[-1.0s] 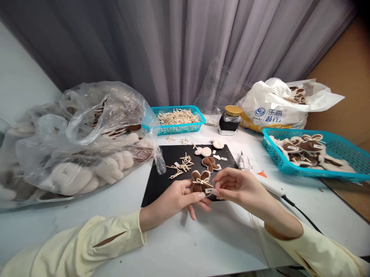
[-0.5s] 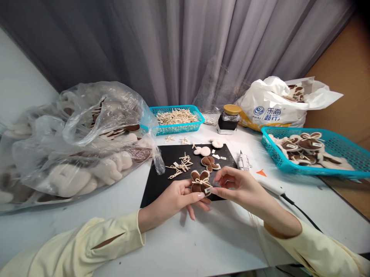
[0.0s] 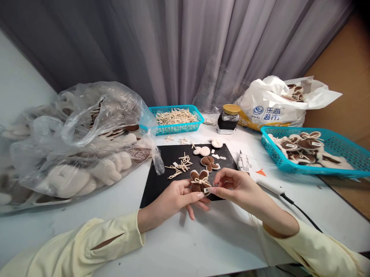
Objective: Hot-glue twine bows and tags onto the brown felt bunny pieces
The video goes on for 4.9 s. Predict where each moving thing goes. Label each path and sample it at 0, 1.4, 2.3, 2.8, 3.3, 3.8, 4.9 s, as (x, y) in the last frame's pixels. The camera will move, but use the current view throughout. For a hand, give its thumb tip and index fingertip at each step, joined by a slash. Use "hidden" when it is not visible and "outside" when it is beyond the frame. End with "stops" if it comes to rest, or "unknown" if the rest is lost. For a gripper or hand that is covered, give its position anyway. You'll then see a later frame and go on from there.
small white tag: (208, 190) (207, 196) (207, 196) (193, 189) (201, 187) (201, 190) (203, 195)
white hot glue gun: (248, 171) (248, 171) (248, 171) (248, 171) (287, 174) (269, 207) (263, 208)
left hand: (206, 194)/(208, 191) (206, 195)/(208, 200) (206, 196)/(208, 201) (191, 190)/(192, 200) (199, 190)/(203, 194) (202, 195)/(200, 195) (204, 200)/(202, 200)
right hand: (209, 189)/(217, 188) (212, 198)/(213, 185) (209, 194)/(211, 180) (265, 187)/(255, 173) (277, 186)/(265, 191) (265, 218)/(274, 243) (260, 219)/(269, 248)

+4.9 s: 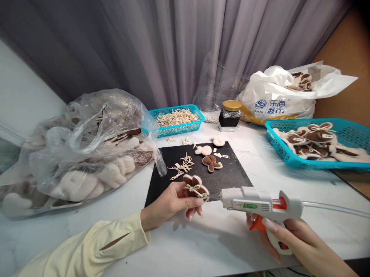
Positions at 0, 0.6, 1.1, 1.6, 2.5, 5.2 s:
brown felt bunny with twine bow: (195, 188) (196, 188) (195, 188) (195, 187) (196, 212) hidden
white hot glue gun: (265, 209) (264, 208) hidden hidden (260, 173) (260, 173)
left hand: (204, 201)/(203, 201) (204, 201)/(202, 202) (203, 200)/(202, 201) (202, 197)/(202, 200) (202, 211)/(209, 203) (255, 186)/(259, 186)
right hand: (263, 219)/(274, 248) (260, 217)/(280, 256) unknown

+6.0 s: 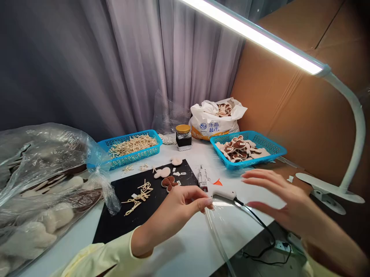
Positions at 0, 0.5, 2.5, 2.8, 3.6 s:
right hand: (253, 198)/(247, 182) (252, 147)/(254, 147) (247, 138)/(251, 140) (264, 121)/(268, 126) (205, 210)/(195, 212)

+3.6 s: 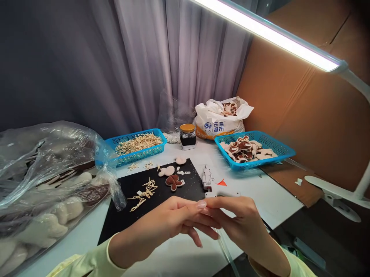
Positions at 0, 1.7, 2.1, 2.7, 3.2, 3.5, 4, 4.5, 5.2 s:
white hot glue gun: (214, 188) (214, 188) (214, 188) (214, 188) (214, 194) (229, 182) (210, 215) (206, 218) (205, 216)
brown felt bunny: (174, 182) (175, 190) (173, 192) (167, 205) (165, 218) (162, 210) (164, 214) stops
left hand: (208, 203)/(224, 224) (174, 194)/(176, 195) (171, 197)/(175, 194) (158, 212)/(171, 207) (165, 227)/(169, 215) (168, 214)/(172, 210) (169, 214)/(169, 215) stops

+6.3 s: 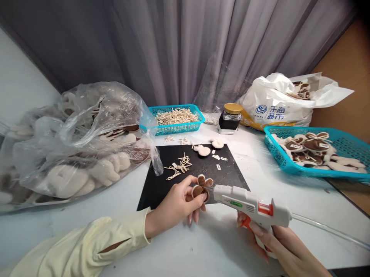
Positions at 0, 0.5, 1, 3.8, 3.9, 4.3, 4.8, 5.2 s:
white hot glue gun: (256, 210) (255, 209) (258, 210) (236, 167) stops
brown felt bunny: (201, 189) (201, 189) (201, 187) (199, 208) (198, 210) (198, 207) (196, 205) (193, 199)
left hand: (208, 194)/(205, 190) (208, 195)/(205, 191) (208, 193)/(206, 188) (202, 220)/(205, 213) (201, 223)/(204, 217) (201, 221)/(207, 210) (200, 217)/(207, 208) (198, 210)/(201, 205)
right hand: (251, 222)/(261, 252) (251, 222)/(251, 242) (252, 221)/(251, 242) (226, 169)/(226, 167) unknown

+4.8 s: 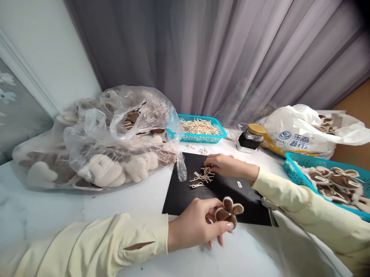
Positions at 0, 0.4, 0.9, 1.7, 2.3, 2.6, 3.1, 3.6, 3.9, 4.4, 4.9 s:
brown felt bunny: (228, 213) (224, 206) (221, 200) (219, 211) (224, 201) (222, 196) (218, 190) (219, 190) (224, 198) (226, 199) (234, 202)
twine bow: (206, 168) (213, 168) (248, 211) (248, 207) (248, 203) (245, 203) (244, 202) (242, 199) (232, 196) (228, 196) hidden
left hand: (236, 226)/(237, 219) (231, 218)/(231, 215) (227, 209)/(221, 218) (219, 220)/(213, 221) (232, 210)/(228, 211) (229, 203)/(228, 204) (225, 195)/(225, 197) (227, 196)/(225, 197) (235, 205)/(230, 205) (238, 206)/(233, 206) (236, 192)/(234, 204)
right hand: (212, 166)/(205, 169) (219, 168)/(214, 168) (258, 208)/(244, 209) (237, 200)/(233, 211) (261, 199)/(246, 201) (256, 203)/(243, 204) (256, 204)/(244, 205) (253, 201)/(239, 200) (249, 202)/(234, 200) (242, 202)/(232, 204) (245, 202)/(241, 210)

